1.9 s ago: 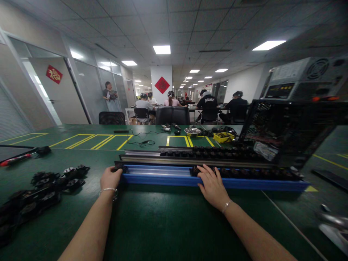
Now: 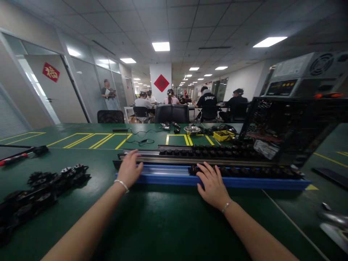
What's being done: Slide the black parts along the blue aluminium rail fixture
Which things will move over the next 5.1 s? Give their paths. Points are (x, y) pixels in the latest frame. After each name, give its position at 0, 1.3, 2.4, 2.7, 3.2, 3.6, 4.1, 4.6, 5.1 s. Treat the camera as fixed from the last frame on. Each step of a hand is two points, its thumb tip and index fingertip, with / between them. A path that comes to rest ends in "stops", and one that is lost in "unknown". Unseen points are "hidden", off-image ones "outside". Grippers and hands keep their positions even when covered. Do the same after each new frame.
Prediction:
black plastic part: (192, 170) (189, 170) (183, 170) (183, 169) (181, 169) (179, 169) (177, 169) (175, 170) (173, 169)
left hand: (141, 162)/(140, 156) (179, 189)/(184, 175) (180, 191)/(187, 174) (183, 191)/(189, 171) (181, 189)/(187, 172) (180, 187)/(185, 171) (179, 186)/(183, 171) (179, 185)/(180, 171) (178, 184)/(179, 170)
right hand: (199, 183)/(196, 176) (196, 186)/(191, 175) (200, 186)/(187, 175) (197, 186)/(189, 175) stops

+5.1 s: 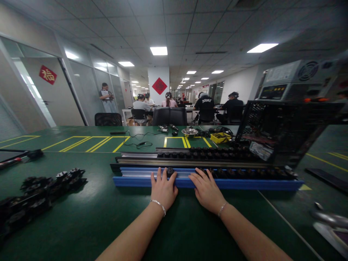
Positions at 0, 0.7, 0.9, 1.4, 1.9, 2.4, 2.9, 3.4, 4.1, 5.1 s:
black plastic part: (170, 172) (165, 171) (164, 172) (161, 171) (157, 172) (155, 171) (151, 171) (149, 170) (146, 171) (140, 170)
left hand: (176, 186)/(176, 172) (173, 180)/(171, 172) (173, 179)/(170, 172) (171, 179)/(167, 172) (167, 179)/(163, 173) (164, 177)/(160, 172) (161, 176)/(158, 172) (159, 179)/(156, 171) (155, 177)/(153, 171) (148, 175)/(145, 171)

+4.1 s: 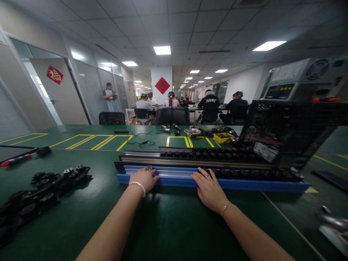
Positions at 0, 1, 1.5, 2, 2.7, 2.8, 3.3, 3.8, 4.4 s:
black plastic part: (149, 169) (144, 168) (141, 167) (138, 167) (136, 167) (135, 167) (133, 167) (131, 167) (128, 167)
left hand: (158, 176)/(156, 170) (151, 173)/(149, 170) (149, 173)/(146, 170) (146, 172)/(144, 170) (143, 172)/(141, 171) (143, 172)/(140, 171) (141, 171)/(138, 170) (139, 170)/(136, 170) (135, 171)/(134, 170)

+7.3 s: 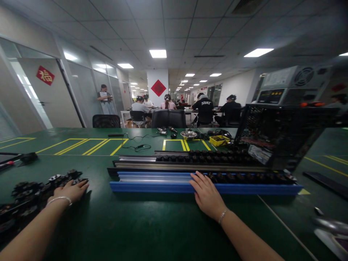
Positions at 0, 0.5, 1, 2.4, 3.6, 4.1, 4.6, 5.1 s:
black plastic part: (89, 182) (79, 182) stops
black plastic part: hidden (200, 176) (200, 177) (194, 176) (192, 177) (192, 175) (192, 176) (188, 176)
right hand: (196, 191)/(188, 182) (202, 182)/(199, 174) (203, 181)/(200, 174) (201, 184)/(197, 178) (200, 187)/(195, 178) (200, 186)/(195, 177) (200, 186)/(194, 177) (198, 189)/(191, 178)

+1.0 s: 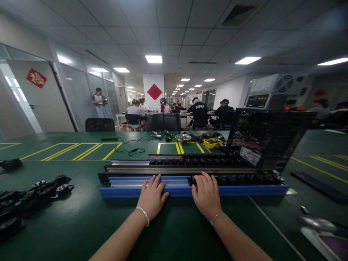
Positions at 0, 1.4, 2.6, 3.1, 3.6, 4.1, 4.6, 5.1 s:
black plastic part: (192, 180) (186, 179) (184, 180) (185, 179) (184, 179) (181, 180) (179, 180) (177, 180)
left hand: (167, 193)/(167, 185) (163, 195)/(166, 182) (161, 196)/(166, 184) (161, 195)/(166, 183) (161, 195)/(166, 183) (165, 199)/(172, 186) (170, 201)/(178, 185) (171, 200)/(179, 185)
right hand: (195, 184)/(193, 177) (193, 187)/(189, 181) (192, 190)/(187, 181) (193, 189)/(187, 180) (192, 190)/(187, 180) (190, 192)/(183, 181) (189, 194)/(183, 181) (188, 195)/(181, 183)

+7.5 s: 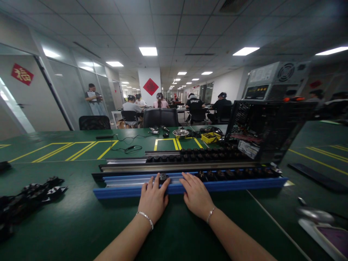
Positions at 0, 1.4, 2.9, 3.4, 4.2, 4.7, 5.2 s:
black plastic part: (163, 178) (157, 177) (152, 179) (151, 178) (150, 179) (148, 178) (147, 179)
left hand: (165, 195)/(169, 179) (159, 194)/(163, 179) (154, 195)/(158, 179) (153, 195)/(158, 180) (152, 195)/(156, 180) (150, 196)/(154, 179) (149, 196)/(152, 180)

